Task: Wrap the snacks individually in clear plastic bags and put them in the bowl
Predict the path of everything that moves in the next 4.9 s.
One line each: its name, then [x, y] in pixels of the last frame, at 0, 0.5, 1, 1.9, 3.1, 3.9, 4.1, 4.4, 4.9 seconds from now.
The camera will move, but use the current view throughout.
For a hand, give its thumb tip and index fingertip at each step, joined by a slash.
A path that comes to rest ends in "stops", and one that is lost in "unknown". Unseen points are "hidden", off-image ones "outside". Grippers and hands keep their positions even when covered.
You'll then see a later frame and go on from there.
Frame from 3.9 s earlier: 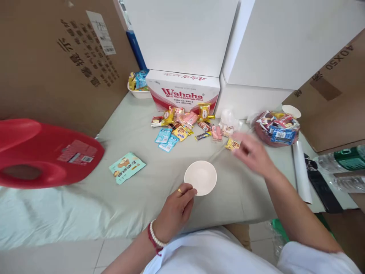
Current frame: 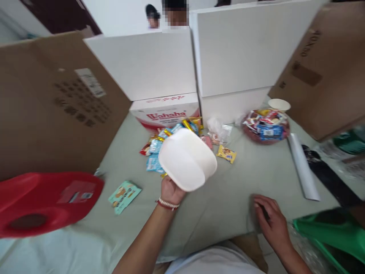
white rounded-square tray: [187, 160] [197, 184] [206, 209] [269, 165] stops
clear plastic bag: hidden hidden hidden [217, 127] [200, 200] [195, 201] [203, 191] [202, 199] [198, 209]
right hand: [255, 208]/[251, 202] [274, 155]/[270, 149] [265, 196]/[246, 180] [220, 132]/[224, 137] [217, 195]/[218, 195] [208, 204]/[211, 201] [230, 183]/[233, 180] [202, 209]/[201, 204] [201, 211]/[203, 207]

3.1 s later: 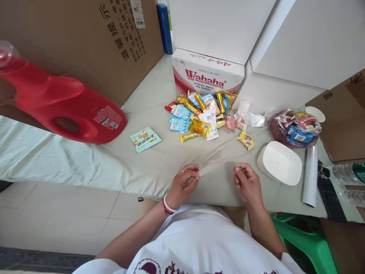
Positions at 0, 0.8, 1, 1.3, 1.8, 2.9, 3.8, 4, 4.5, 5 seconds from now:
clear plastic bag: [217, 166] [212, 166] [222, 161] [222, 165] [213, 172] [204, 180] [213, 174] [209, 181] [209, 171] [207, 170]
left hand: [200, 177]/[199, 180] [201, 167]/[200, 170] [196, 165]/[194, 168] [205, 176]/[206, 179] [196, 172]/[194, 164] [192, 175]/[190, 171] [202, 158]/[214, 162] [193, 157]/[205, 156] [182, 149]/[193, 146] [189, 157]/[182, 145]
right hand: [234, 167]/[232, 168] [225, 171]/[225, 171] [247, 162]/[249, 162] [221, 172]/[216, 169] [215, 174]/[215, 173] [218, 165]/[220, 164] [206, 173]/[206, 165] [211, 168]/[211, 166] [226, 169]/[219, 161] [225, 155]/[228, 151]

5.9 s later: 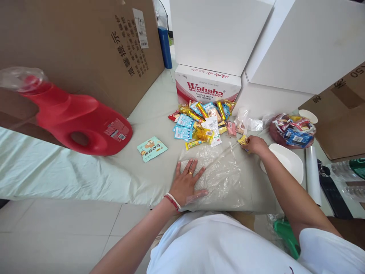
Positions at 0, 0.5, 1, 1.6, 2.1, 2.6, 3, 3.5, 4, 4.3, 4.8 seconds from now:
yellow cookie packet: [244, 141] [206, 132] [231, 117] [224, 128] [213, 169] [209, 177] [207, 177] [212, 175] stops
clear plastic bag: [217, 174] [217, 174] [217, 174] [217, 174] [217, 174] [217, 174] [217, 174] [217, 174] [212, 168] [209, 166] [207, 164]
left hand: [207, 192]/[205, 168] [206, 191]/[205, 168] [206, 190]/[205, 168] [207, 191]/[204, 167] [208, 193]/[199, 165] [207, 192]/[198, 165] [206, 191]/[197, 165] [182, 204]/[201, 189] [183, 180]/[183, 183] [171, 172]/[171, 169] [205, 180]/[215, 172]
right hand: [243, 146]/[248, 142] [206, 136]/[209, 128] [230, 118]/[233, 119] [228, 135]/[224, 123] [215, 179]/[207, 161] [214, 185]/[206, 170] [211, 185]/[207, 173] [235, 208]/[226, 179] [231, 171]/[227, 172] [223, 151]/[221, 150] [206, 155]/[205, 151]

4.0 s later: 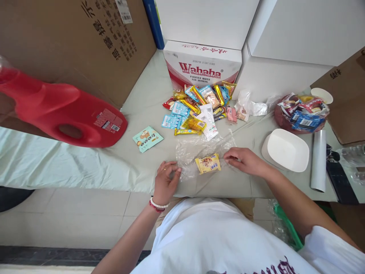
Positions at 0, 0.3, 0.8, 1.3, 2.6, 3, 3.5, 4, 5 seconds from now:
yellow cookie packet: [208, 164] [208, 164] [210, 162] [206, 165] [216, 162] [213, 161] [213, 162] [215, 163] [302, 125]
clear plastic bag: [206, 158] [206, 155] [203, 153] [205, 161] [218, 162] [220, 163] [222, 163] [215, 163] [303, 125]
left hand: [179, 169]/[179, 172] [167, 162]/[167, 159] [201, 169]/[212, 160] [200, 169]/[210, 164] [209, 163]/[213, 160] [210, 162]/[208, 155] [209, 162]/[206, 155] [211, 163]/[202, 155] [194, 171]/[194, 167]
right hand: [228, 159]/[224, 161] [221, 139]/[219, 138] [204, 144]/[202, 139] [213, 164]/[206, 162] [224, 155]/[227, 154] [237, 163]/[239, 164] [241, 166]/[239, 158] [228, 165]/[228, 164] [306, 129]/[304, 119]

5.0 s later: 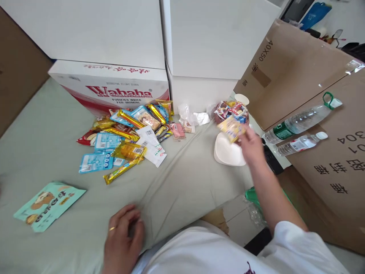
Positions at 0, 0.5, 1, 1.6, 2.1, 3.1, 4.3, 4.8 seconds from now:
yellow cookie packet: [232, 129] hidden hidden [233, 104] stops
clear plastic bag: [232, 129] hidden hidden [233, 104] stops
clear plastic bag: [201, 119] [201, 119] [201, 119] [194, 118] [192, 122] [176, 177] [181, 184] [166, 189]
left hand: [142, 219]/[142, 214] [135, 224]/[137, 219] [135, 225]/[139, 219] [129, 231]/[135, 225] [124, 239]/[133, 234] [142, 217]/[144, 215] [161, 200]/[160, 200] [159, 207]/[154, 207]

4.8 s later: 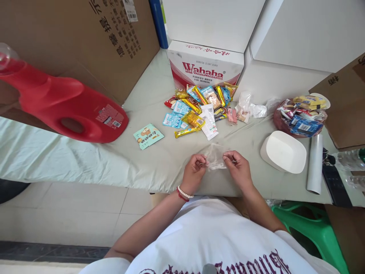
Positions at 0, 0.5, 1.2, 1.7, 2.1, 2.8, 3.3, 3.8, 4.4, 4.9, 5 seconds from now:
clear plastic bag: [214, 157] [220, 165] [221, 180] [225, 171] [227, 171] [220, 157] [221, 157] [221, 157] [237, 166] [232, 160] [232, 161]
left hand: [209, 166]/[205, 164] [204, 150]/[204, 160] [207, 146]/[205, 146] [210, 149]/[209, 155] [212, 149]/[210, 156] [203, 143]/[201, 145] [199, 169]/[196, 172] [219, 185]/[213, 189] [216, 181]/[211, 183] [218, 159]/[213, 162] [222, 158]/[215, 161]
right hand: [222, 158]/[223, 157] [224, 172]/[225, 170] [233, 177]/[231, 178] [241, 181]/[238, 183] [230, 153]/[231, 150] [214, 194]/[210, 190] [216, 184]/[214, 188] [220, 181]/[219, 184] [255, 174]/[255, 171] [217, 161]/[215, 164] [216, 160]/[213, 164]

